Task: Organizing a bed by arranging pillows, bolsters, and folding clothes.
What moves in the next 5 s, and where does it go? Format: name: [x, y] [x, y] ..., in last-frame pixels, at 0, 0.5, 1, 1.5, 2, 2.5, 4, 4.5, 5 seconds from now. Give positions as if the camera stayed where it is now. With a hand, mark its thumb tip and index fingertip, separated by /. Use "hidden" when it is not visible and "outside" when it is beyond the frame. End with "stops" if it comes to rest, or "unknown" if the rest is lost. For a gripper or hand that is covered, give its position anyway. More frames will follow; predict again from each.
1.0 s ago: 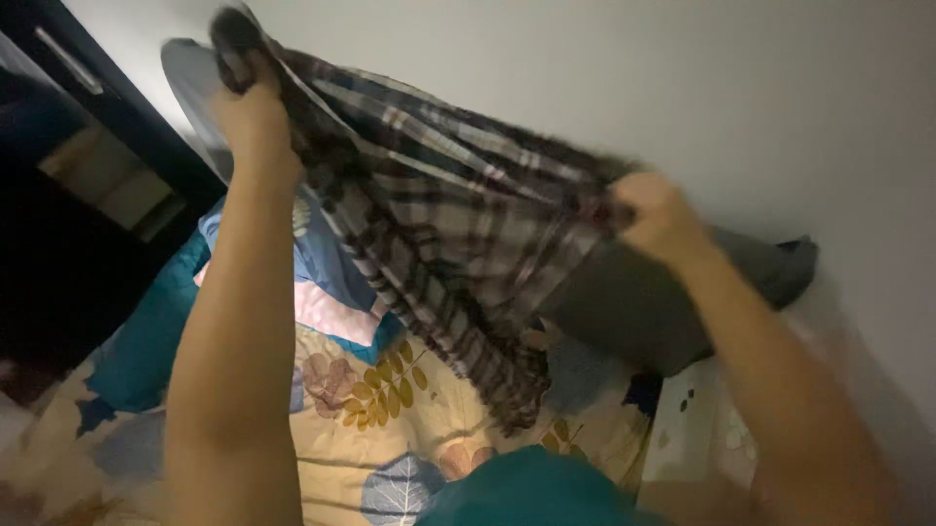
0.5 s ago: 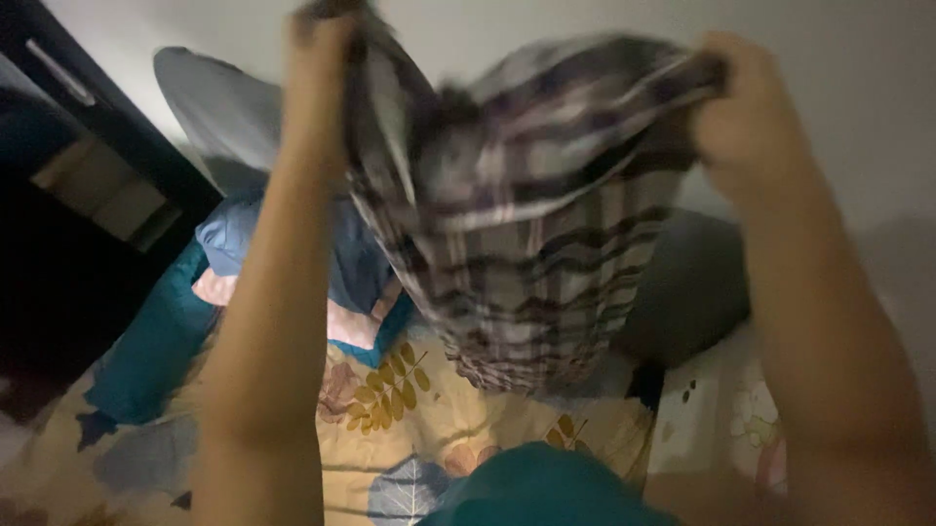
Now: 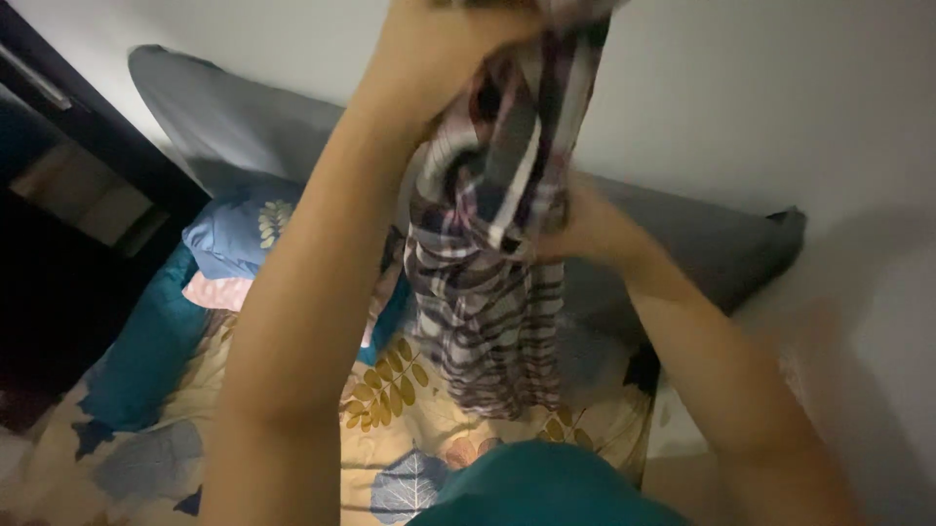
plaid cloth: [494, 219] [509, 275] [548, 284] [512, 269] [513, 261] [510, 280] [567, 257] [522, 250] [457, 260]
left hand: [554, 64]/[539, 12] [422, 127]/[423, 94] [467, 254]/[479, 253] [449, 209]/[457, 202] [387, 163]/[369, 141] [417, 241]/[411, 216] [500, 158]/[513, 138] [586, 152]/[561, 148] [416, 59]/[400, 61]
right hand: [521, 246]/[535, 144] [578, 221]/[547, 212] [599, 199]/[585, 209] [636, 222]/[637, 223] [627, 189]/[614, 155] [633, 196]/[636, 187] [626, 128]/[630, 105] [573, 229]/[575, 162] [535, 345]/[509, 327]

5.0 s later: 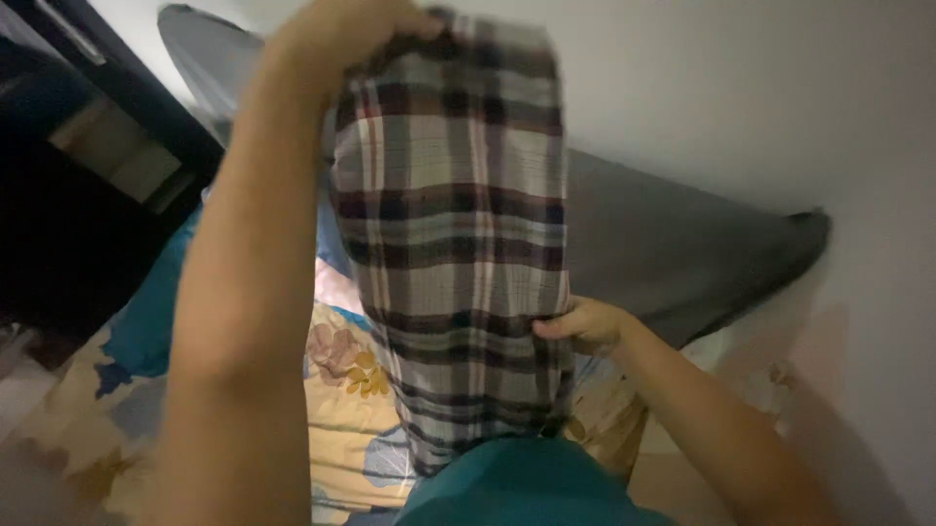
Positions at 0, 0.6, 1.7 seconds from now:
plaid cloth: [461, 241] [514, 329] [399, 308]
left hand: [430, 28]/[415, 30] [427, 276]/[436, 301] [344, 272]/[307, 283]
right hand: [534, 333]/[511, 313] [541, 262]/[521, 276] [419, 285]/[418, 259]

